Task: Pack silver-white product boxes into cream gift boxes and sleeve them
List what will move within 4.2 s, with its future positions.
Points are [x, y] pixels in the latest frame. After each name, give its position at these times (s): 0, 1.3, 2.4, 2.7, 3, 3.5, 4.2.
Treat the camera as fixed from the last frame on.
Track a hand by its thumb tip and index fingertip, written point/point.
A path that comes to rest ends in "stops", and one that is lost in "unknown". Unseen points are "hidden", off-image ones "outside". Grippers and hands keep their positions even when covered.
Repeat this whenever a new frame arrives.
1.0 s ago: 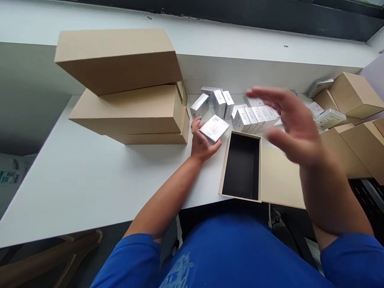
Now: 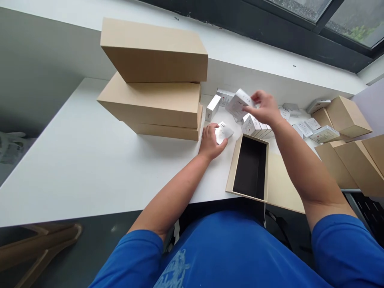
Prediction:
silver-white product box with yellow print: [223, 133] [234, 128] stops
silver-white product box with red print: [239, 105] [272, 140] [238, 149] [236, 143] [242, 137] [239, 141] [244, 144]
silver-white product box: [213, 107] [230, 115] [251, 138] [241, 131] [227, 144] [224, 148] [233, 154]
left hand: [224, 138]/[218, 127] [228, 126]/[216, 106] [228, 137]/[234, 139] [224, 131]/[231, 133] [228, 129]/[238, 134] [229, 139]/[237, 135] [235, 146]/[241, 139]
right hand: [244, 110]/[247, 102] [265, 147]/[272, 139] [242, 180]/[243, 182] [252, 157]/[245, 162] [256, 149]/[245, 149] [252, 153]/[242, 148] [243, 163]/[245, 137]

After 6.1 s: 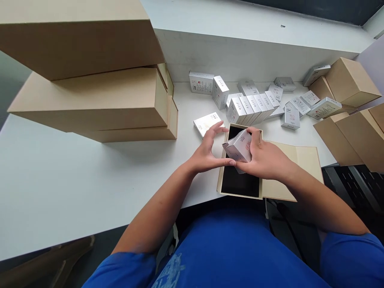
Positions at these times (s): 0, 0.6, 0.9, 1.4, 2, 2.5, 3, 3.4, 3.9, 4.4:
cream gift box with black lining: [241, 165] [249, 164] [251, 165] [251, 166] [252, 166] [251, 164] [251, 164] [251, 164] [249, 170] [249, 170]
silver-white product box with red print: [241, 147] [252, 143] [252, 140] [250, 149] [251, 148] [250, 149] [250, 148] [256, 148] stops
silver-white product box: [232, 150] [244, 147] [245, 143] hidden hidden hidden hidden hidden hidden hidden
left hand: [234, 165]/[223, 120] [235, 164]/[237, 143] [237, 166]/[239, 157] [244, 169]/[238, 163] [244, 167]/[238, 163] [243, 166]/[237, 163] [243, 166]/[236, 163] [243, 166]/[236, 163] [239, 156]/[240, 151] [214, 140]/[201, 115]
right hand: [234, 163]/[246, 134] [248, 158]/[260, 126] [247, 151]/[262, 125] [244, 143]/[258, 142] [256, 162]/[242, 133] [249, 166]/[239, 137] [244, 161]/[247, 131] [255, 163]/[241, 142] [250, 144]/[257, 114] [229, 111]/[236, 103]

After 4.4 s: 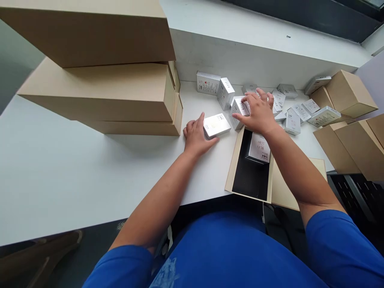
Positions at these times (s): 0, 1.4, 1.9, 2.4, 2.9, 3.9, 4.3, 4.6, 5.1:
silver-white product box with yellow print: [217, 125] [212, 143] [212, 146] [220, 148] [228, 152] [222, 148] [239, 170] [241, 180] hidden
silver-white product box: [239, 112] [222, 131] [221, 131] [213, 117] [223, 126] [244, 147] [254, 173] [255, 184] [253, 186]
left hand: [216, 140]/[205, 114] [196, 121]/[220, 117] [209, 138]/[226, 122] [215, 143]/[230, 123] [224, 150]/[234, 132] [237, 183]/[232, 131] [222, 166]/[240, 135] [223, 149]/[231, 131] [233, 155]/[243, 142]
right hand: [232, 111]/[239, 104] [234, 152]/[227, 135] [236, 147]/[222, 120] [219, 136]/[218, 113] unknown

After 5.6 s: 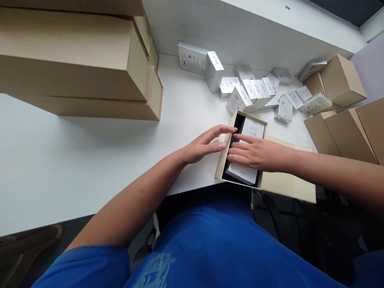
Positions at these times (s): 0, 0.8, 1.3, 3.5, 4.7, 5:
cream gift box with black lining: [243, 150] [246, 149] [246, 150] [243, 159] [242, 159] [246, 159]
silver-white product box: [242, 166] [273, 155] [270, 157] [249, 174] stops
left hand: [226, 148]/[236, 134] [247, 166]/[246, 154] [239, 168]/[243, 156] [229, 164]/[229, 163] [229, 165]/[225, 164] [230, 163]/[229, 162]
right hand: [241, 155]/[228, 158] [261, 163]/[272, 134] [266, 164]/[266, 137] unknown

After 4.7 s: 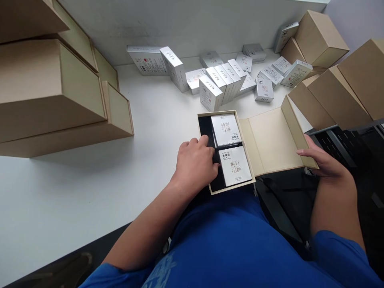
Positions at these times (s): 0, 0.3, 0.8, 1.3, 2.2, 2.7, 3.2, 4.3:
cream gift box with black lining: [227, 152] [228, 151] [234, 148] [224, 156] [207, 169] [178, 188] hidden outside
left hand: [216, 161]/[212, 160] [215, 159]/[215, 158] [216, 162]/[211, 140] [189, 168]/[190, 156] [205, 191]/[151, 170] [186, 197]/[94, 227] unknown
right hand: [297, 150]/[291, 134] [321, 141]/[297, 130] [275, 151]/[260, 136] [255, 190]/[262, 142] [248, 200]/[225, 153] [223, 196]/[206, 164] unknown

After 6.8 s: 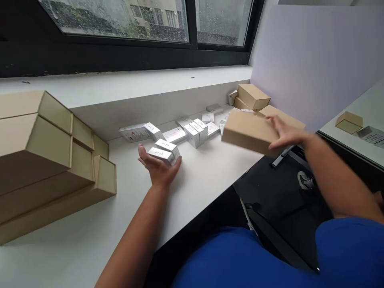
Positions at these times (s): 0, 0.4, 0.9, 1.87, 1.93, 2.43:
cream gift box: [255, 132] [195, 197] [155, 208] [149, 225] [148, 226] [143, 222]
right hand: [268, 148]/[265, 121] [230, 201]/[207, 173] [179, 212]/[175, 177] [188, 229]/[160, 188] [188, 229]/[159, 186] [184, 223]/[164, 168]

